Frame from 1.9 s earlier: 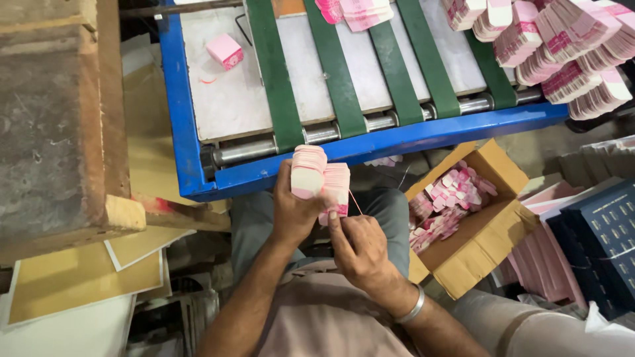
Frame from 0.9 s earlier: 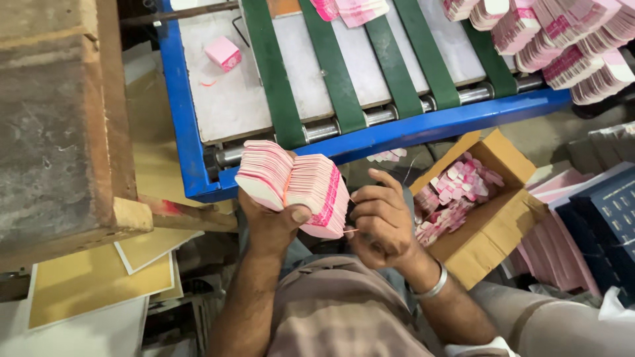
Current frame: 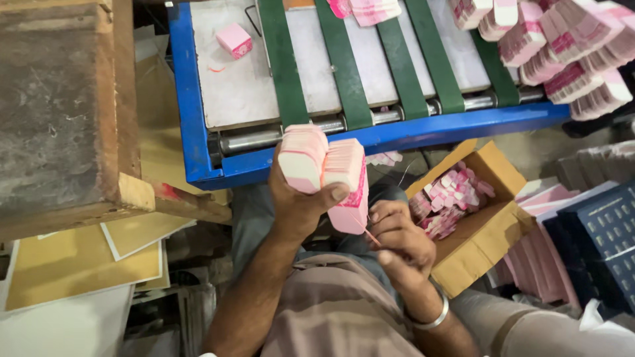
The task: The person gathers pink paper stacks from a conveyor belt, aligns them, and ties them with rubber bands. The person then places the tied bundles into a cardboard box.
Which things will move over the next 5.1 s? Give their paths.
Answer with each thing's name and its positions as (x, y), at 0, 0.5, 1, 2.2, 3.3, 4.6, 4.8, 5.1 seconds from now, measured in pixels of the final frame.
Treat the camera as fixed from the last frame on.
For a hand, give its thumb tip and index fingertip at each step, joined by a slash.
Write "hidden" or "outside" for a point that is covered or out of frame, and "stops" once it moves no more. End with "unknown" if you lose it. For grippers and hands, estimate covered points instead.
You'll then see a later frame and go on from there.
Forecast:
bundle of pink paper cartons: (325, 176) (319, 171) (314, 177) (497, 67) outside hidden hidden hidden
left hand: (342, 188)/(309, 136) (304, 167)/(307, 138) (278, 155)/(309, 141) (349, 169)/(330, 120) (355, 169)/(330, 133) (329, 179)/(311, 150) (321, 181)/(306, 149) (333, 186)/(309, 148)
right hand: (374, 258)/(369, 244) (328, 248)/(330, 222) (366, 232)/(375, 218) (488, 102)/(537, 61) outside (417, 313)/(427, 316) (412, 314)/(414, 318) (403, 315)/(404, 322)

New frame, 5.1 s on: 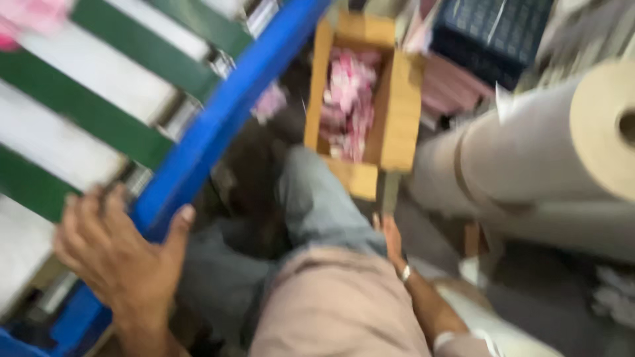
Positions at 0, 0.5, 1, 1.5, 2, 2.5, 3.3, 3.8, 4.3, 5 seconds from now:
stack of loose pink paper cartons: (338, 109) (338, 109) (338, 109) (338, 109) (338, 109) (338, 109) (338, 109) (353, 83) stops
left hand: (186, 218)/(122, 208) (203, 226)/(129, 201) (199, 207)/(136, 186) (339, 186)/(327, 169) (370, 197)/(363, 169) (363, 150)/(351, 136) (332, 111)/(318, 105) (336, 102)/(318, 96) stops
right hand: (374, 218)/(380, 219) (377, 213)/(385, 206) (382, 210)/(391, 203) (367, 215)/(375, 206) (364, 208)/(372, 203) (378, 176)/(381, 174) (340, 111)/(347, 106) (334, 114)/(346, 103) (335, 111)/(346, 100) (338, 108)/(343, 97)

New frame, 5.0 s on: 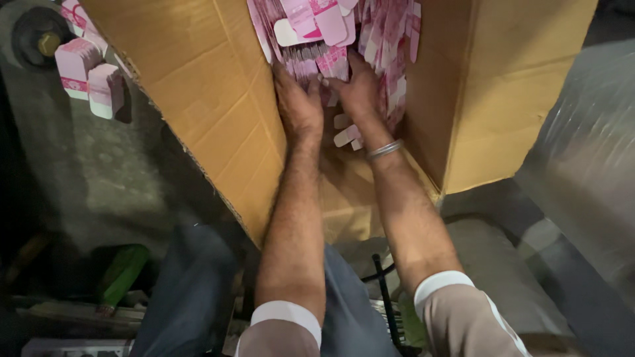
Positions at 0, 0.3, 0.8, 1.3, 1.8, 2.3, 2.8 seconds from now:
left hand: (315, 75)/(274, 57) (315, 74)/(271, 56) (321, 64)/(284, 59) (321, 70)/(289, 68) (323, 79)/(292, 64) (323, 88)/(289, 72) (327, 95)/(295, 77)
right hand: (326, 79)/(341, 48) (325, 74)/(357, 41) (325, 65)/(352, 46) (318, 60)/(356, 41) (329, 67)/(355, 42) (326, 68)/(354, 45) (330, 70)/(341, 41)

